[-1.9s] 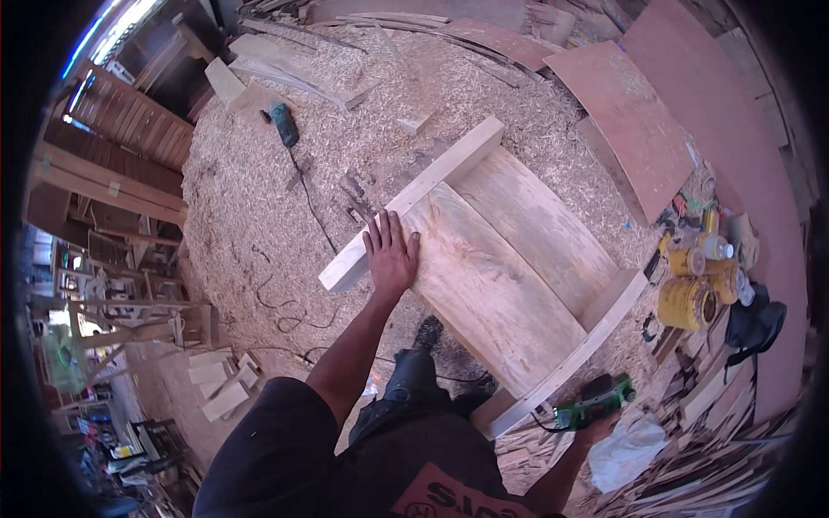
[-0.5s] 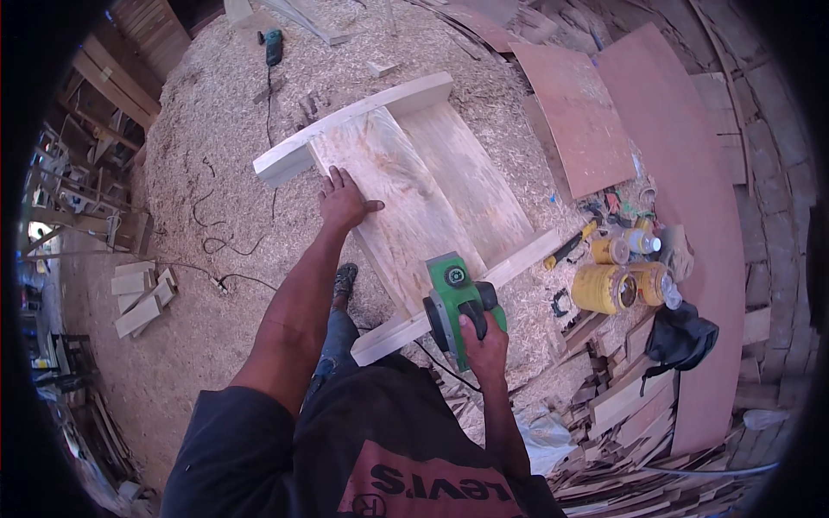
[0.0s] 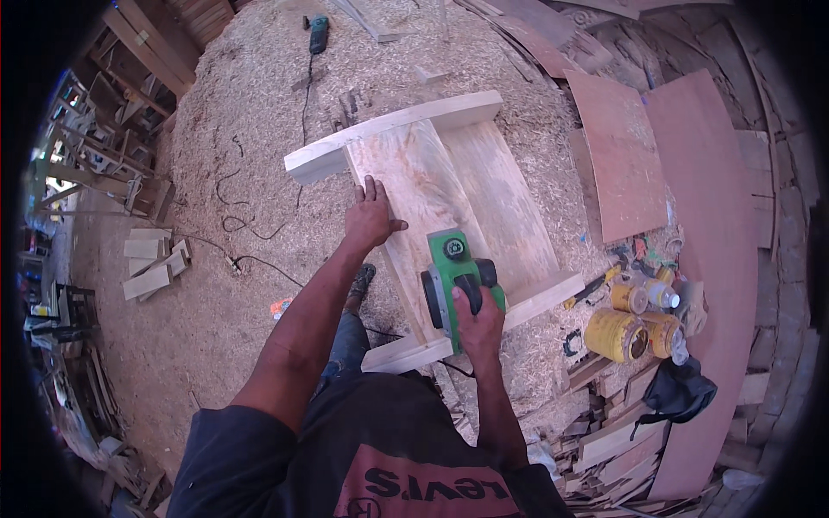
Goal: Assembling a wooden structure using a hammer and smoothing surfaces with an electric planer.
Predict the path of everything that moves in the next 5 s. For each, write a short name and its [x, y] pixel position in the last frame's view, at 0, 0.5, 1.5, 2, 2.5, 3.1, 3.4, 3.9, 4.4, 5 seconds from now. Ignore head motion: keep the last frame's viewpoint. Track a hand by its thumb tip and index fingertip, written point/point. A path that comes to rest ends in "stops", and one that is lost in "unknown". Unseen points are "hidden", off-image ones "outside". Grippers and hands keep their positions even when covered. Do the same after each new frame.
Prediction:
green electric planer: [457, 285] [432, 221] [405, 157] [419, 221] [396, 168] [392, 214] [405, 256] [375, 186] [365, 163] [398, 230]
wooden frame of planks and curved rails: [438, 220] [432, 219] [427, 213] [427, 210] [426, 209] [418, 212] [432, 207] [429, 210] [435, 211] [426, 213]
left hand: [405, 226]/[376, 179] [376, 209]/[361, 190] [376, 215]/[384, 216] [372, 217]/[398, 214] [375, 224]/[400, 223] [326, 180]/[320, 180] [327, 147]/[318, 153] stops
right hand: [455, 290]/[467, 297] [427, 205]/[440, 218] [403, 130]/[418, 145] [418, 218]/[429, 229] [392, 145]/[403, 160] [395, 201]/[409, 207] [402, 269]/[417, 274] [360, 171]/[384, 179] [351, 146]/[376, 156] [392, 235]/[409, 242]

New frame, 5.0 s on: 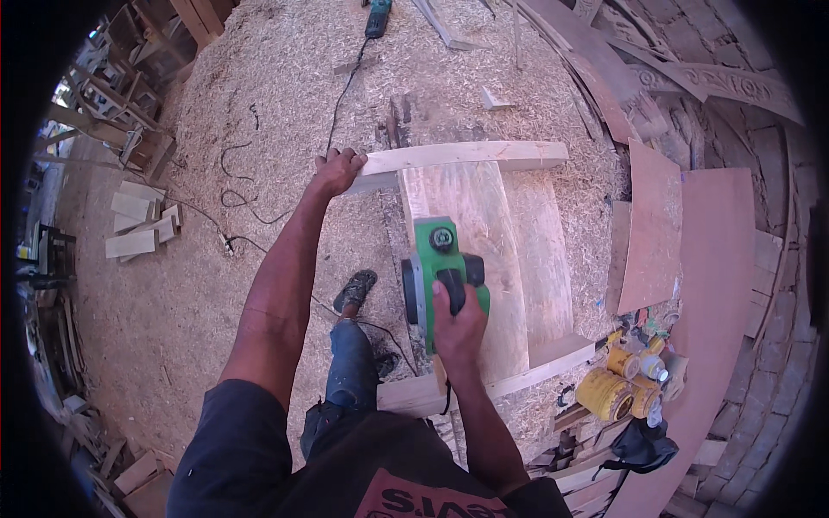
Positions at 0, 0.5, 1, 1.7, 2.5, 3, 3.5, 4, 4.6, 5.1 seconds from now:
green electric planer: [442, 280] [426, 205] [423, 166] [450, 263] [457, 268] [453, 220] [451, 171] [448, 268] [431, 196] [461, 279]
left hand: [364, 156]/[353, 160] [369, 161]/[360, 162] [371, 157]/[360, 157] [402, 171]/[346, 153] [396, 180]/[344, 157] [401, 181]/[345, 155] [395, 164]/[355, 151] unknown
right hand: [436, 286]/[449, 292] [419, 181]/[435, 196] [416, 131]/[431, 149] [448, 262]/[458, 271] [464, 259]/[470, 264] [454, 206]/[461, 221] [454, 143]/[460, 164] [444, 275]/[453, 282] [419, 171]/[436, 192] [462, 278]/[472, 280]

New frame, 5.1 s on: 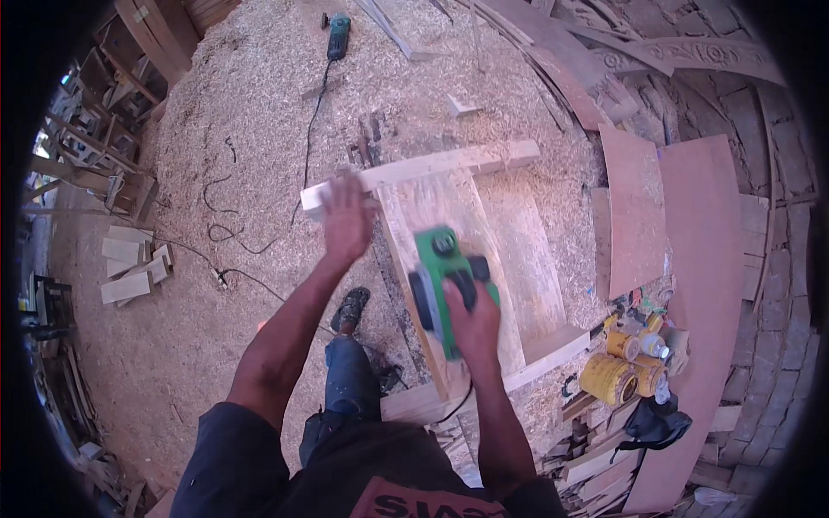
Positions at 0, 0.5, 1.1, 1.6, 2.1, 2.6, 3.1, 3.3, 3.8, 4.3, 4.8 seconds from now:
green electric planer: [449, 286] [487, 436] [460, 410] [435, 351] [482, 405] [464, 367] [482, 371] [491, 399] [475, 322] [493, 350] [502, 356]
wooden frame of planks and curved rails: [453, 264] [473, 284] [470, 285] [477, 273] [474, 281] [473, 278] [471, 275] [466, 275] [468, 272] stops
left hand: [386, 207]/[362, 179] [429, 205]/[402, 165] [417, 215]/[390, 155] [402, 215]/[382, 155] [394, 210]/[387, 154] [383, 211]/[380, 175] [381, 203]/[376, 152] [384, 210]/[382, 154] [396, 221]/[390, 172] [381, 212]/[385, 161] [380, 219]/[383, 164]
right hand: [451, 285]/[462, 286] [487, 450]/[491, 450] [441, 435]/[461, 432] [395, 369]/[416, 368] [459, 429]/[479, 419] [434, 386]/[452, 386] [455, 391]/[473, 385] [472, 425]/[491, 418] [455, 338]/[471, 339] [476, 370]/[492, 366] [484, 377]/[501, 372]

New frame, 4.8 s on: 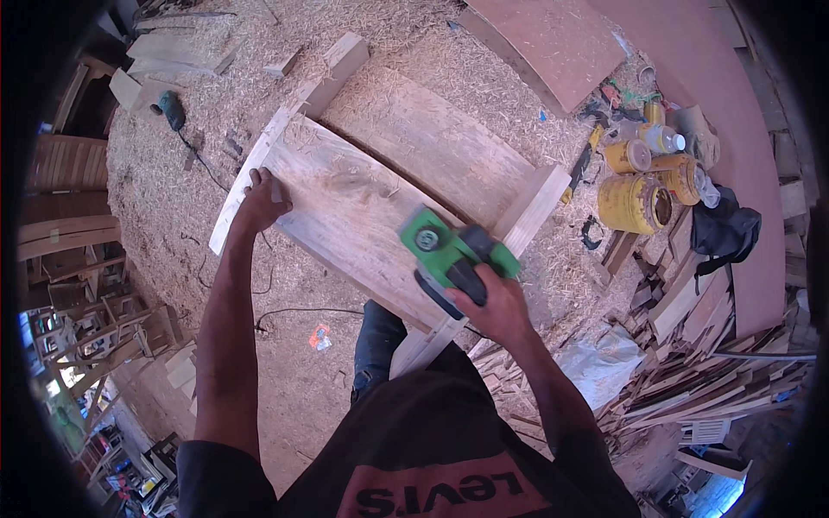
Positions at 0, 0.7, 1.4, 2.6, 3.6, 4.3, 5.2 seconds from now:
green electric planer: [455, 256] [505, 272] [378, 181] [447, 464] [390, 436] [404, 449] [412, 430]
wooden frame of planks and curved rails: [386, 192] [387, 198] [379, 192] [412, 182] [439, 216] [422, 225] [394, 181]
left hand: [287, 210]/[259, 169] [286, 208]/[257, 167] [295, 199]/[276, 173] [287, 259]/[269, 263] [429, 199]/[423, 181] [396, 228]/[393, 214] [377, 312]/[396, 282]
right hand: [444, 292]/[469, 273] [505, 306]/[522, 286] [360, 179]/[389, 175] [476, 467]/[467, 460] [413, 442]/[407, 435] [426, 452]/[419, 447] [437, 432]/[427, 429]

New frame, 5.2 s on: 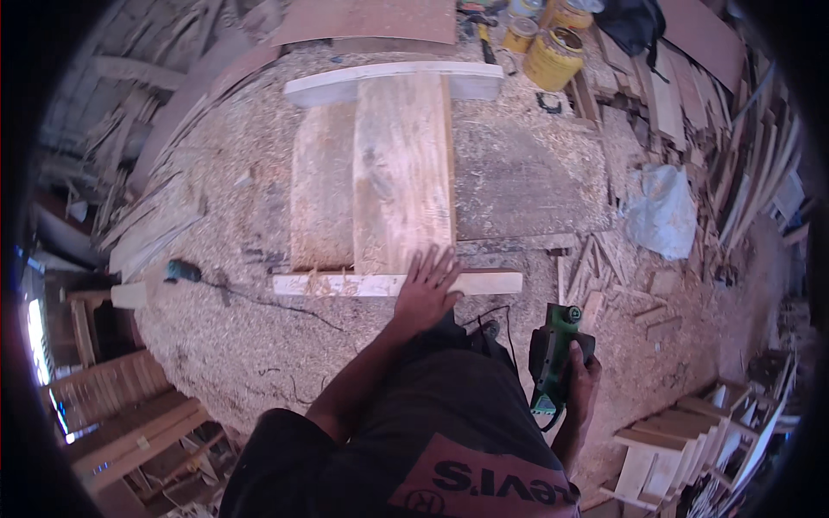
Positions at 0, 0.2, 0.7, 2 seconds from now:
green electric planer: [557, 360] [554, 347] [470, 353] [396, 214]
left hand: [455, 285]/[450, 249] [408, 297]/[400, 264] [387, 249]/[369, 239] [372, 258]/[378, 248]
right hand: [577, 342]/[568, 351] [566, 334]/[560, 338] [469, 364]/[477, 363] [381, 196]/[408, 212]

